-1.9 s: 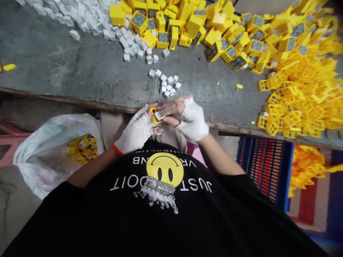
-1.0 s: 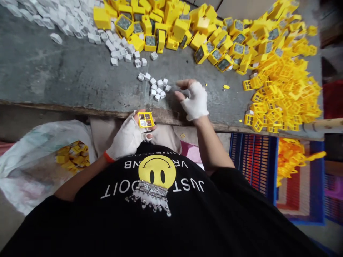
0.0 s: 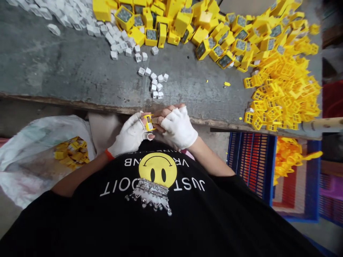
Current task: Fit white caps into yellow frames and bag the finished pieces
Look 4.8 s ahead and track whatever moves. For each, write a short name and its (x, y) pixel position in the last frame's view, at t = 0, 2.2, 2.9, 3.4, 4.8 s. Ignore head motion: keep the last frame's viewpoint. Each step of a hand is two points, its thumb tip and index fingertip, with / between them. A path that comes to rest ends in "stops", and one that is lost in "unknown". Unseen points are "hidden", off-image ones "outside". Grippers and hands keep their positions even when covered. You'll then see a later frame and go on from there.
yellow block housing: hidden (206, 44) (183, 90) (159, 118) hidden
right hand: (156, 119)/(150, 119) (201, 52)/(205, 42) (174, 100)/(175, 80) (152, 131)/(148, 106) unknown

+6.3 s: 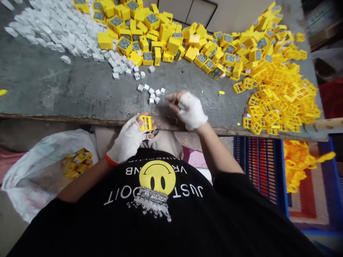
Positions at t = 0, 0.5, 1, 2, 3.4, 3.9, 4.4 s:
yellow four-slot frame: (145, 124) (144, 123) (153, 129) (145, 131) (146, 131) (144, 131) (143, 129)
small white cap: hidden (160, 111) (159, 131) (149, 135) (150, 135) (147, 134) hidden
small white cap: hidden hidden (157, 108) (162, 110) (142, 129) (140, 128) hidden
small white cap: hidden (159, 98) (159, 98) (159, 98) (159, 98) (159, 103) (148, 129)
left hand: (145, 118)/(148, 115) (136, 116)/(144, 114) (150, 123)/(153, 118) (136, 125)/(142, 121) (141, 126)/(145, 125) (138, 125)/(143, 126) (140, 126)/(139, 121)
right hand: (163, 107)/(158, 104) (158, 113)/(158, 109) (159, 138)/(157, 135) (162, 109)/(162, 108) (158, 106)/(156, 102) (159, 106)/(158, 100) (146, 131)/(148, 129)

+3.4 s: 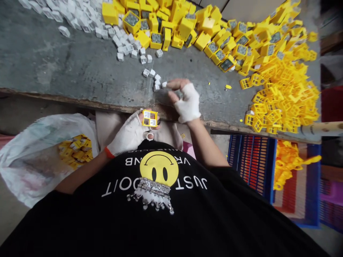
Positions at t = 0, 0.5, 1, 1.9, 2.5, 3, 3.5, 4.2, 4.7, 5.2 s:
yellow four-slot frame: (150, 119) (147, 119) (146, 116) (141, 116) (155, 114) (138, 120) (120, 126) (152, 128) (151, 117) (146, 96)
small white cap: (165, 85) (163, 92) (152, 116) hidden hidden hidden hidden hidden hidden hidden
small white cap: (157, 88) (157, 88) (157, 88) (154, 83) (149, 114) (144, 141) (145, 137) (162, 126) hidden hidden
left hand: (146, 112)/(149, 112) (141, 111)/(146, 114) (144, 113)/(143, 107) (136, 109)/(139, 109) (148, 109)/(153, 110) unknown
right hand: (163, 94)/(161, 90) (163, 95)/(163, 88) (150, 118)/(151, 117) (159, 90)/(154, 86) (156, 107)/(157, 106) (159, 128)/(158, 129) (144, 139)/(143, 137) (161, 132)/(156, 123) (158, 119)/(153, 116) (179, 35)/(177, 23)

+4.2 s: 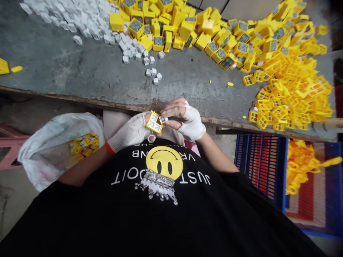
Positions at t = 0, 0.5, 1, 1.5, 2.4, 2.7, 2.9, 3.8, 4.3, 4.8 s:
yellow four-slot frame: (155, 123) (154, 113) (149, 93) (148, 104) (140, 142) hidden hidden hidden hidden hidden
yellow four-slot frame: (248, 80) (248, 80) (248, 80) (248, 80) (248, 80) (248, 80) (248, 80) (248, 80) (214, 88) (195, 92)
yellow block housing: hidden hidden (183, 29) (182, 87) (150, 140) (145, 145) (143, 149) hidden hidden hidden
left hand: (152, 113)/(157, 117) (154, 104)/(158, 109) (148, 84)/(148, 92) (145, 96)/(147, 96) (139, 139)/(143, 128) (148, 155)/(145, 135) (149, 156)/(145, 139) unknown
right hand: (163, 126)/(158, 118) (161, 114)/(156, 112) (181, 36)/(179, 25) (181, 89)/(178, 80) (148, 155)/(140, 127) (148, 152)/(142, 138) (149, 158)/(145, 140) unknown

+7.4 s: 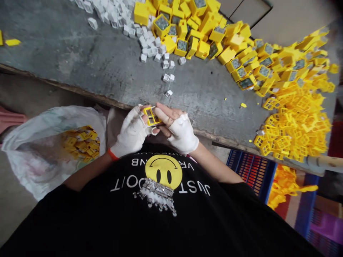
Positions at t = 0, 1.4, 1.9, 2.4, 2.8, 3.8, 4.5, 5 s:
yellow four-slot frame: (152, 116) (153, 109) (145, 113) (146, 112) (147, 111) (146, 112) (137, 115) (145, 115)
yellow block housing: hidden hidden hidden hidden hidden hidden (177, 37) (191, 105)
small white cap: (169, 94) (169, 94) (166, 91) (152, 114) hidden hidden hidden hidden
small white cap: (166, 78) (166, 78) (166, 78) (166, 78) (165, 88) (149, 114) hidden hidden
small white cap: (171, 78) (159, 118) hidden hidden hidden hidden hidden hidden
left hand: (148, 113)/(147, 108) (156, 120)/(151, 105) (144, 109)/(147, 109) unknown
right hand: (160, 126)/(148, 112) (160, 126)/(157, 124) (167, 95)/(163, 92) (155, 111)/(152, 106) (163, 87)/(162, 85) (151, 116)/(152, 117) (163, 51)/(168, 42) (193, 108)/(190, 95)

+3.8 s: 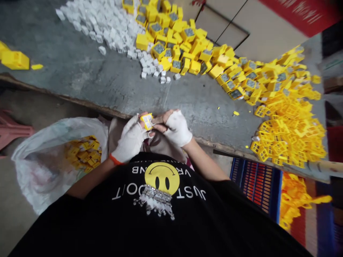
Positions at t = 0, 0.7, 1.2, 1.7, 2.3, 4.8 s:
yellow four-slot frame: (147, 121) (141, 121) (151, 125) (158, 128) (154, 130) hidden
yellow four-slot frame: (261, 111) (261, 111) (261, 111) (261, 111) (261, 111) (247, 104)
yellow block housing: hidden (173, 58) (188, 114) (190, 120) (163, 129) hidden
left hand: (146, 119)/(145, 115) (140, 117)/(140, 118) (149, 121)/(150, 119) (154, 123)/(157, 121) (153, 125)/(154, 125) (160, 129)/(161, 126)
right hand: (151, 124)/(153, 125) (162, 69)/(166, 61) (190, 116)/(187, 105) (188, 125)/(182, 117) (162, 139)/(158, 117) (236, 101)/(231, 103)

